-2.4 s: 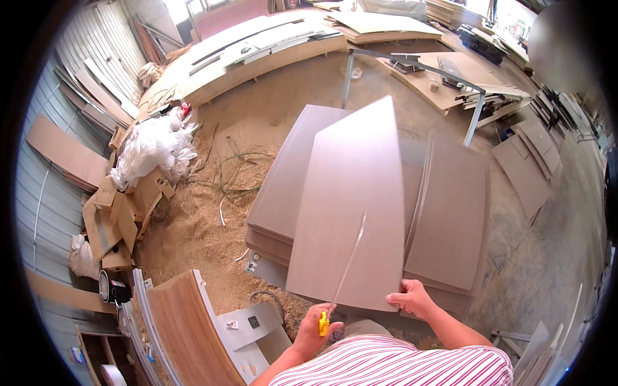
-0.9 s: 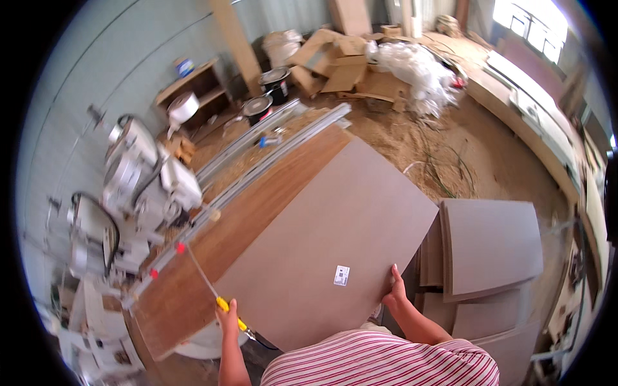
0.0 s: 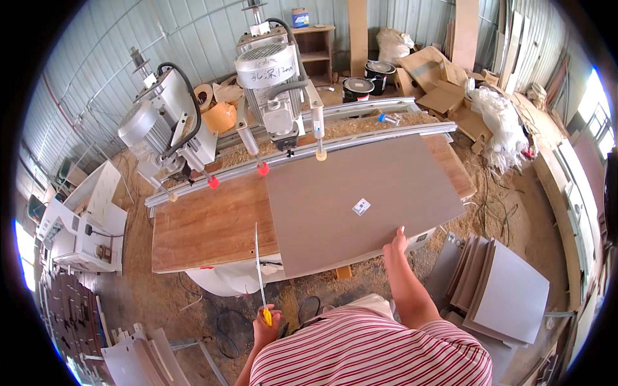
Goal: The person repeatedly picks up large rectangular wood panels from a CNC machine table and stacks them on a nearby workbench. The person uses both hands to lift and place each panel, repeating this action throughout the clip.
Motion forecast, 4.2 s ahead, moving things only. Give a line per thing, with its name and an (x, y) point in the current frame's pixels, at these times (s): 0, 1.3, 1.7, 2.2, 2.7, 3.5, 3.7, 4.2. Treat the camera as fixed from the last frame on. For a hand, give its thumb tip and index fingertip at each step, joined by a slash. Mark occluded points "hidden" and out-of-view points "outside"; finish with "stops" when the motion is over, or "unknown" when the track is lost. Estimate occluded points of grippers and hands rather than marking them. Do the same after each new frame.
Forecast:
large taupe wood panel with white label: (357, 205) (360, 200) (360, 200) (361, 201) (345, 205) (247, 226) stops
yellow air blow gun with long nozzle: (267, 316) (283, 310) (277, 328) (258, 327) (275, 320) (229, 348) (229, 348) (230, 336)
left hand: (278, 315)/(273, 308) (295, 310)/(291, 303) (287, 329)/(286, 321) (279, 324)/(274, 315) (291, 322)/(287, 312) (241, 351)/(240, 341) (238, 350)/(240, 341) (242, 339)/(242, 332)
right hand: (402, 226)/(400, 228) (399, 230)/(395, 233) (424, 221)/(421, 226) (425, 218)/(422, 222) (407, 227)/(404, 231) (286, 256)/(286, 260) stops

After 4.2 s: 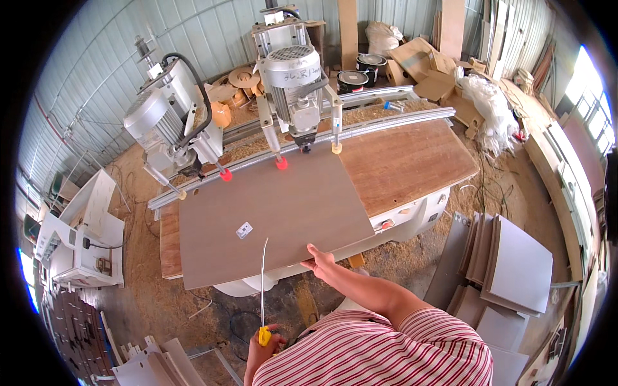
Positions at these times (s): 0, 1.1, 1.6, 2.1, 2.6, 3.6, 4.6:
large taupe wood panel with white label: (267, 219) (275, 213) (274, 214) (263, 255) (248, 308) outside hidden
yellow air blow gun with long nozzle: (264, 335) (278, 342) (256, 322) (306, 312) (269, 361) outside hidden
left hand: (277, 336)/(276, 329) (295, 340)/(294, 339) (265, 311)/(264, 312) (309, 302)/(309, 304) (274, 354)/(274, 354) outside unknown
right hand: (309, 245)/(308, 250) (373, 239)/(368, 241) (359, 227)/(356, 229) (358, 282)/(356, 284) (330, 244)/(332, 249) (179, 385)/(181, 379) outside

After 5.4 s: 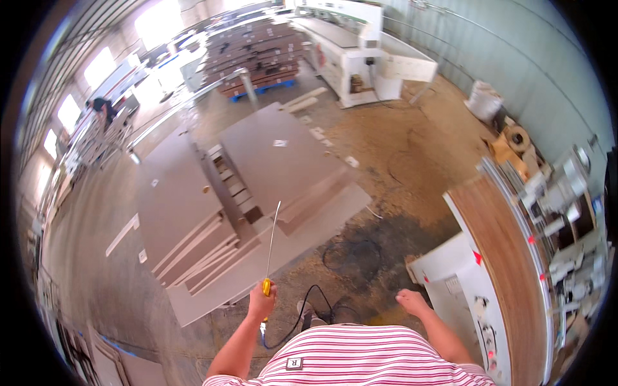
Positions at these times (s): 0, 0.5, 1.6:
yellow air blow gun with long nozzle: (267, 287) (448, 297) outside
left hand: (275, 288)/(271, 285) (447, 303)/(450, 293) outside
right hand: (398, 298)/(399, 297) (426, 371)/(423, 375) outside

